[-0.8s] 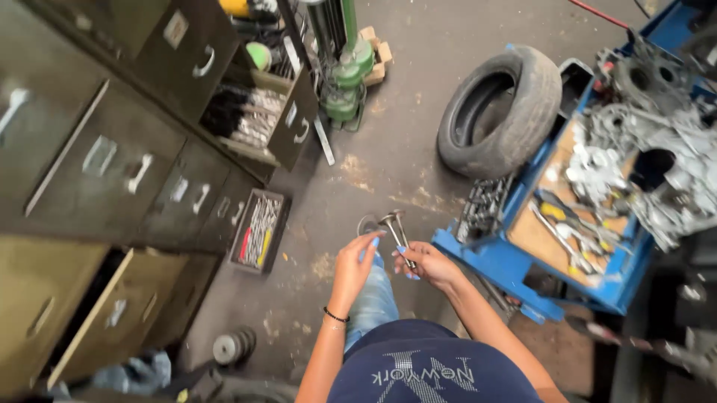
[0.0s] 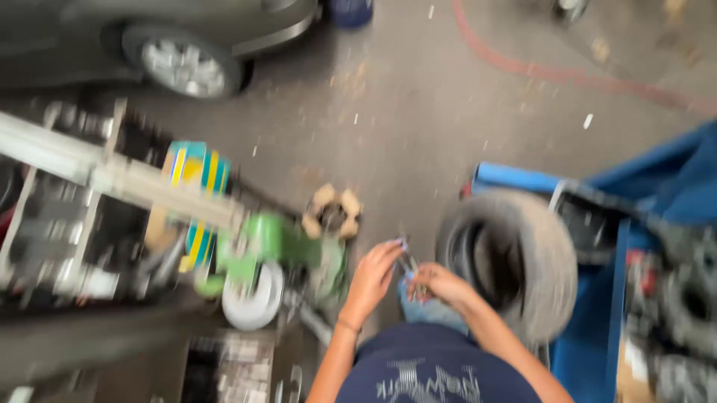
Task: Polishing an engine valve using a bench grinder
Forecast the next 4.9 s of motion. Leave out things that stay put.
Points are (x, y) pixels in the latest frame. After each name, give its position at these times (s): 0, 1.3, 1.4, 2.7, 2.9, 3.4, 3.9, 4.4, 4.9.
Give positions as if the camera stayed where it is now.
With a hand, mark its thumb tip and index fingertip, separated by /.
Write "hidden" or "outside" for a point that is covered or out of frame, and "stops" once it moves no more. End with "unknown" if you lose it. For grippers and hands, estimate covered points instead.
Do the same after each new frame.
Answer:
bunch of metal engine valves: (408, 264) outside outside outside outside outside outside outside outside
left hand: (391, 266)/(406, 248) outside outside outside outside outside outside outside outside
right hand: (409, 277)/(409, 285) outside outside outside outside outside outside outside outside

